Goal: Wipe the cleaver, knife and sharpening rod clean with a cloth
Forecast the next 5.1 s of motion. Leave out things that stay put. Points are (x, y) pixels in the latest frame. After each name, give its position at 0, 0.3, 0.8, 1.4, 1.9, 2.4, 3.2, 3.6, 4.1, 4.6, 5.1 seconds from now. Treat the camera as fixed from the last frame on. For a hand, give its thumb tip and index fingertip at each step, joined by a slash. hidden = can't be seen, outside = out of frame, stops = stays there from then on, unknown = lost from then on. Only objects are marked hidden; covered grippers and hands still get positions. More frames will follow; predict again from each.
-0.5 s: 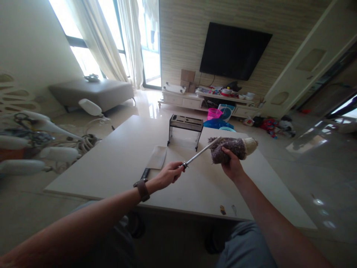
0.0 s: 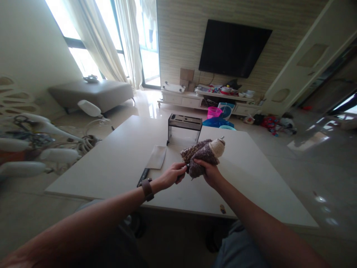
steel sharpening rod with black handle: (187, 167) (194, 163) (195, 164) (191, 162) (189, 166) (197, 163) (196, 157) (189, 169) (195, 163) stops
brown and cream knitted cloth: (204, 155) (211, 151) (235, 146) (209, 153) (207, 155) (226, 147) (210, 153) (205, 154) (217, 149) (228, 147) (229, 147)
left hand: (190, 167)/(186, 173) (189, 168)/(187, 175) (186, 172)/(183, 177) (190, 169)/(187, 170) (193, 171)/(192, 168) (188, 173)/(186, 175) (189, 165)/(187, 172) (191, 168)/(187, 174) (187, 169)/(186, 175) (186, 176)/(183, 176) (187, 174)/(185, 178)
right hand: (194, 160)/(196, 155) (203, 154)/(206, 150) (226, 145)/(228, 142) (201, 155)/(202, 151) (197, 160)/(199, 154) (216, 149)/(219, 145) (200, 159)/(202, 154) (195, 162)/(198, 156) (207, 153)/(210, 149) (219, 148)/(222, 145) (218, 148)/(221, 145)

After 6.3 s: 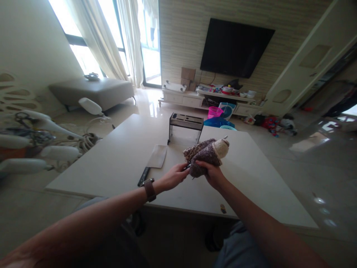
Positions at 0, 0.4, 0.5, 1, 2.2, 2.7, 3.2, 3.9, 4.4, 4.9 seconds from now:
steel sharpening rod with black handle: (189, 166) (195, 163) (195, 163) (193, 164) (192, 157) (186, 171) (196, 164) (191, 156) (185, 167) (189, 165)
brown and cream knitted cloth: (206, 154) (218, 150) (221, 149) (232, 147) (229, 147) (203, 155) (223, 147) (224, 150) (202, 156) (208, 154)
left hand: (193, 169)/(191, 173) (189, 172)/(185, 176) (188, 172)/(184, 177) (187, 172)/(182, 177) (185, 166)/(181, 173) (189, 168)/(182, 174) (188, 170)/(183, 178) (185, 166)/(181, 171) (190, 169)/(192, 169) (190, 169)/(189, 173)
right hand: (197, 162)/(199, 156) (207, 154)/(210, 150) (211, 152)/(214, 148) (220, 148)/(222, 145) (215, 151)/(218, 147) (193, 164)/(195, 158) (213, 151)/(216, 147) (213, 150)/(216, 146) (192, 162)/(195, 156) (197, 159)/(200, 154)

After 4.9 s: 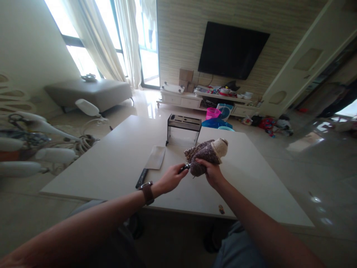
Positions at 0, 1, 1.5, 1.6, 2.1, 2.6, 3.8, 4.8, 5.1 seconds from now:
steel sharpening rod with black handle: (188, 166) (193, 164) (191, 160) (191, 161) (184, 168) (192, 164) (191, 161) (186, 171) (191, 167)
brown and cream knitted cloth: (206, 154) (233, 146) (217, 151) (210, 153) (202, 157) (210, 152) (227, 147) (202, 156) (208, 152)
left hand: (189, 170)/(188, 174) (184, 172)/(181, 178) (185, 168)/(181, 174) (187, 168)/(184, 173) (189, 170)/(190, 172) (189, 170)/(186, 175) (184, 170)/(181, 177) (188, 170)/(183, 177) (186, 171)/(184, 178)
right hand: (196, 160)/(199, 154) (222, 147)/(225, 144) (207, 154)/(209, 150) (200, 158)/(202, 153) (192, 164)/(194, 159) (201, 157)/(204, 153) (216, 150)/(219, 146) (194, 163)/(197, 157) (199, 159)/(204, 154)

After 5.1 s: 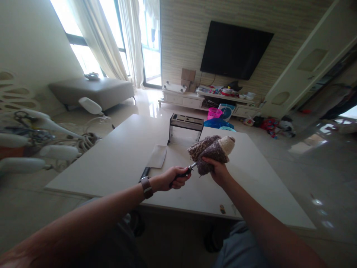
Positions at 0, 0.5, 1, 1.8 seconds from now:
steel sharpening rod with black handle: (194, 166) (198, 165) (197, 166) (185, 169)
brown and cream knitted cloth: (211, 152) (229, 146) (234, 146) (203, 157)
right hand: (202, 158)/(207, 153) (219, 150)/(222, 147) (224, 148)/(227, 144) (193, 163)/(196, 157)

